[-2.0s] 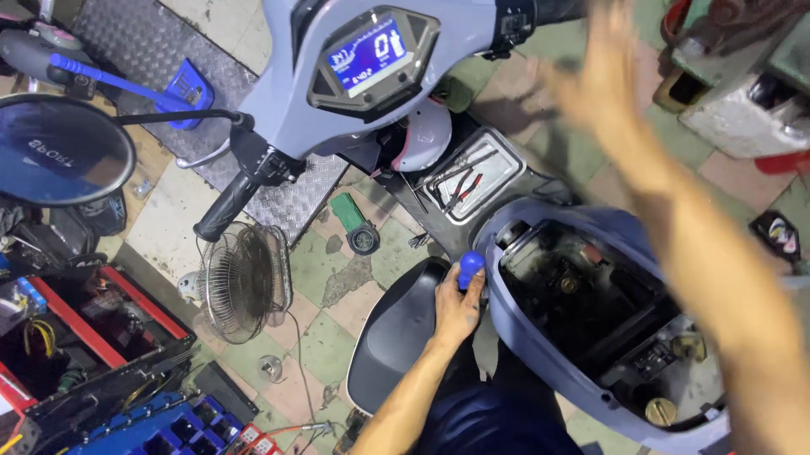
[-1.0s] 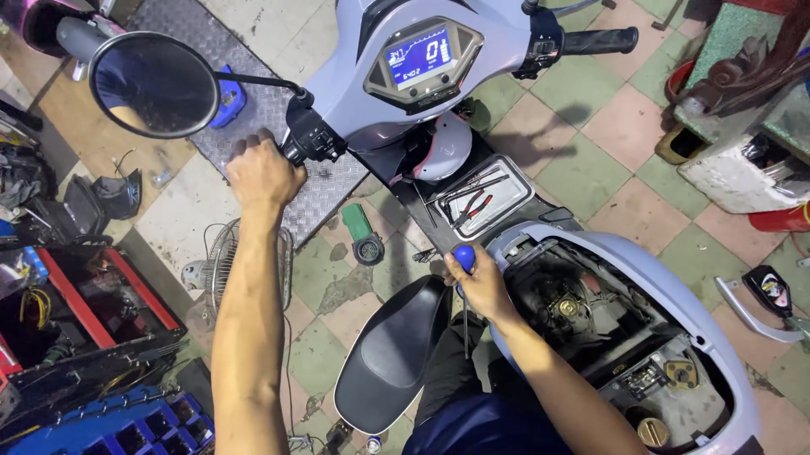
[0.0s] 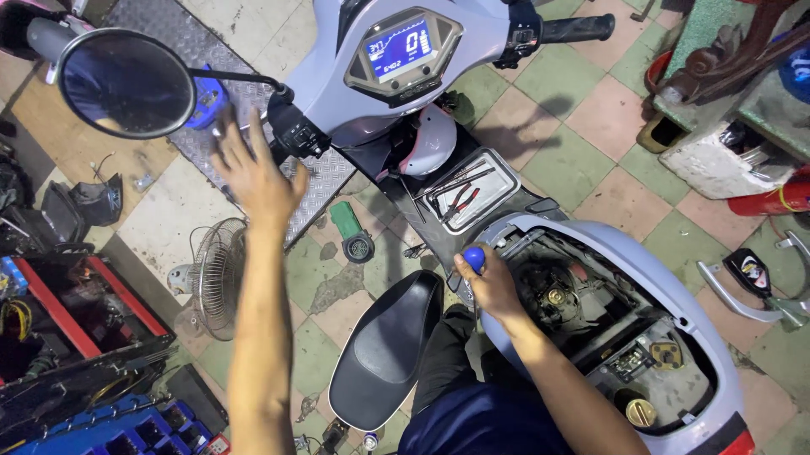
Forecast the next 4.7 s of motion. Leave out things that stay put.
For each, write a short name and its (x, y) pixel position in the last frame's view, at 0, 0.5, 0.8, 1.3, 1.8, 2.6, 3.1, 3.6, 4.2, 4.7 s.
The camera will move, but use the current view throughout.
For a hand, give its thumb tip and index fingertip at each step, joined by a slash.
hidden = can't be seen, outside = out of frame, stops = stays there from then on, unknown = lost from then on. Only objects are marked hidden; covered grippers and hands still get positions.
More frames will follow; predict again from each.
blue-handled screwdriver: (476, 272) (552, 322) stops
left hand: (306, 166)/(261, 112) (535, 352)/(524, 344) (521, 336)/(511, 330) (528, 338)/(517, 334) stops
right hand: (455, 256)/(462, 255) (570, 279)/(570, 290) (587, 293)/(586, 299) (582, 290)/(580, 301) (582, 294)/(576, 297) (579, 302)/(573, 301) (580, 301)/(577, 303) (581, 298)/(579, 303) (580, 301)/(578, 303) (574, 300)/(571, 302)

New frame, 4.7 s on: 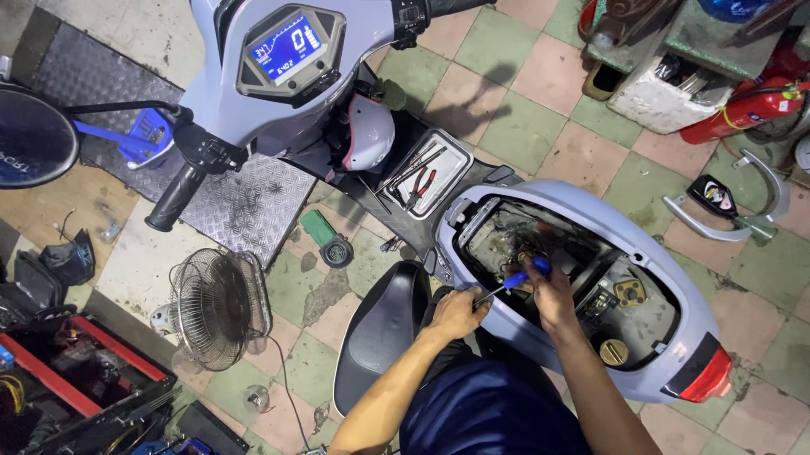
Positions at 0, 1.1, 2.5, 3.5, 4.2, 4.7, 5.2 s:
blue-handled screwdriver: (506, 284) (413, 210) (434, 186) stops
lavender scooter rear body cover with red taillight: (614, 221) (618, 218) (650, 245) (650, 241) (729, 252) (713, 286) (748, 288)
left hand: (490, 306)/(481, 302) (415, 222)/(407, 218) (449, 260)/(432, 238) (440, 263)/(422, 241) (640, 324)/(634, 319) (686, 337)/(671, 342) (714, 334)/(694, 346)
right hand: (523, 257)/(523, 259) (535, 318)/(538, 323) (651, 363)/(695, 333) (656, 361)/(700, 328) (721, 389)/(726, 398) (694, 347)/(683, 347) (708, 348)/(697, 350)

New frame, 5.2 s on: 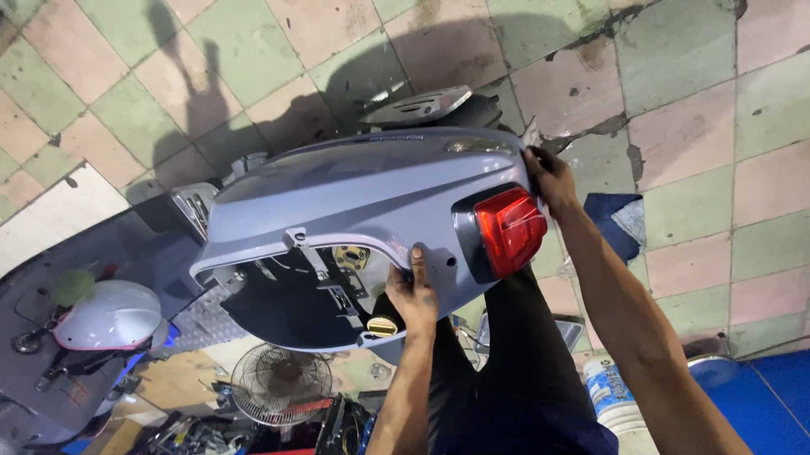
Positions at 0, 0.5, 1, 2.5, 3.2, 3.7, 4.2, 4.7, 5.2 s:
lavender scooter rear body cover with red taillight: (361, 202) (354, 215) (316, 209) (249, 190) (230, 204) (243, 201) (279, 195) (288, 192) (294, 186)
left hand: (416, 246)/(419, 265) (410, 265)/(414, 285) (410, 271)/(395, 279) (268, 239)/(274, 230) (252, 237)/(256, 225) (232, 210)/(243, 199) (249, 220)/(251, 210) (259, 221)/(262, 208) (287, 237)/(286, 221)
right hand: (521, 148)/(526, 145) (512, 153)/(513, 156) (415, 189)/(420, 154) (230, 254)/(197, 239) (222, 260)/(183, 246) (244, 254)/(199, 241) (233, 253)/(200, 233) (375, 277)/(362, 239) (383, 273)/(357, 235)

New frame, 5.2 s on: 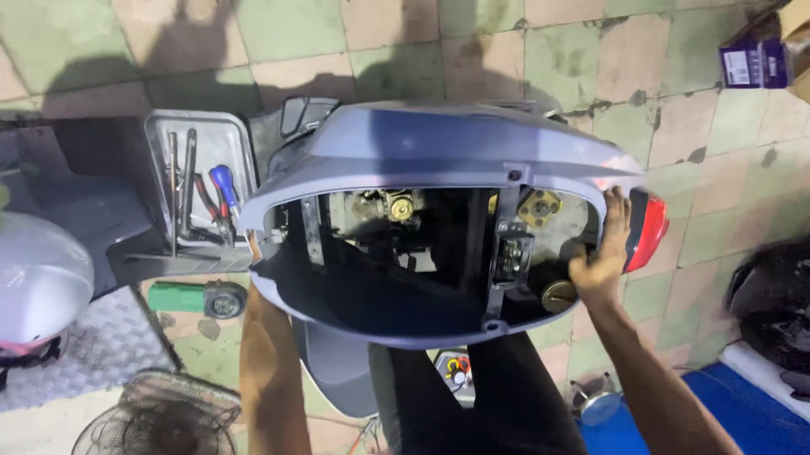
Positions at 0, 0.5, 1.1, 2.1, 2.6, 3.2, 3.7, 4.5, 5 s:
lavender scooter rear body cover with red taillight: (449, 145) (454, 124) (331, 130) (359, 251) (350, 256) (378, 139) (427, 133) (557, 141) (575, 135)
left hand: (359, 219)/(358, 199) (343, 233)/(331, 214) (349, 260)/(355, 262) (357, 267)/(373, 250) (349, 285)/(355, 279) (294, 280)/(250, 281) (302, 281)/(255, 271) (568, 218)/(559, 196) (661, 158)/(612, 127)
right hand: (584, 248)/(611, 191) (600, 231)/(633, 178) (382, 328)/(390, 296) (381, 327)/(388, 305) (370, 326)/(388, 307) (513, 86)/(528, 76) (571, 101)/(566, 99) (642, 169)/(636, 160) (624, 185)/(608, 186)

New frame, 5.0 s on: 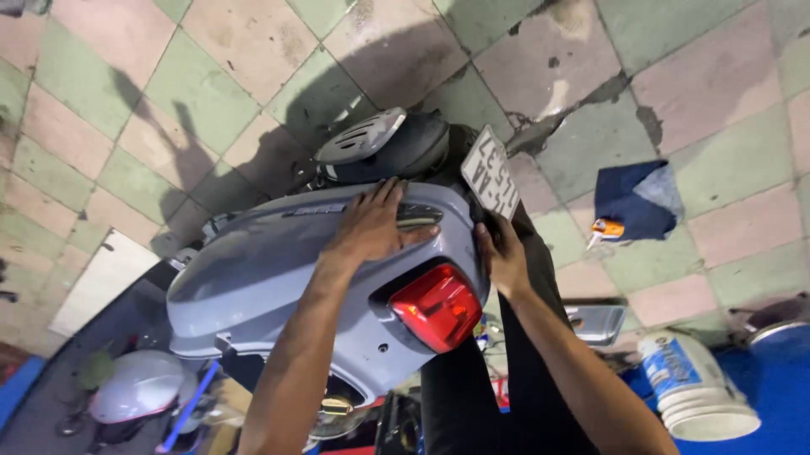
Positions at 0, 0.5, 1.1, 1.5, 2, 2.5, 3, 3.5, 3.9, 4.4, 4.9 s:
lavender scooter rear body cover with red taillight: (304, 265) (314, 258) (395, 261) (403, 258) (386, 264) (306, 269) (271, 250) (254, 250) (242, 269) (262, 267) (262, 267)
left hand: (435, 233)/(401, 185) (448, 201)/(424, 176) (456, 207)/(434, 171) (466, 214)/(441, 166) (462, 216)/(436, 166) (438, 298)/(421, 282) (324, 401)/(303, 396) (321, 412)/(304, 395) (325, 382)/(319, 375) outside (351, 212)/(354, 206)
right hand: (480, 222)/(486, 210) (503, 238)/(488, 220) (490, 262)/(481, 241) (487, 267)/(483, 243) (478, 272)/(480, 246) (454, 274)/(474, 231) (288, 360)/(258, 338) (293, 347)/(272, 324) (243, 440)/(223, 393) (314, 289)/(328, 306) (187, 223)/(205, 157)

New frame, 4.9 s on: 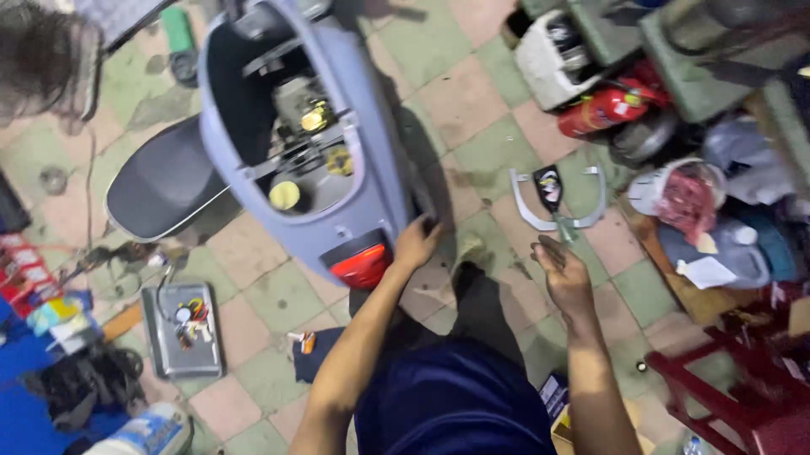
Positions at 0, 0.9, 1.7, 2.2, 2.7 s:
left hand: (445, 225)/(433, 216) (432, 92)/(421, 105) outside outside outside
right hand: (539, 247)/(538, 237) (480, 108)/(479, 97) outside outside outside

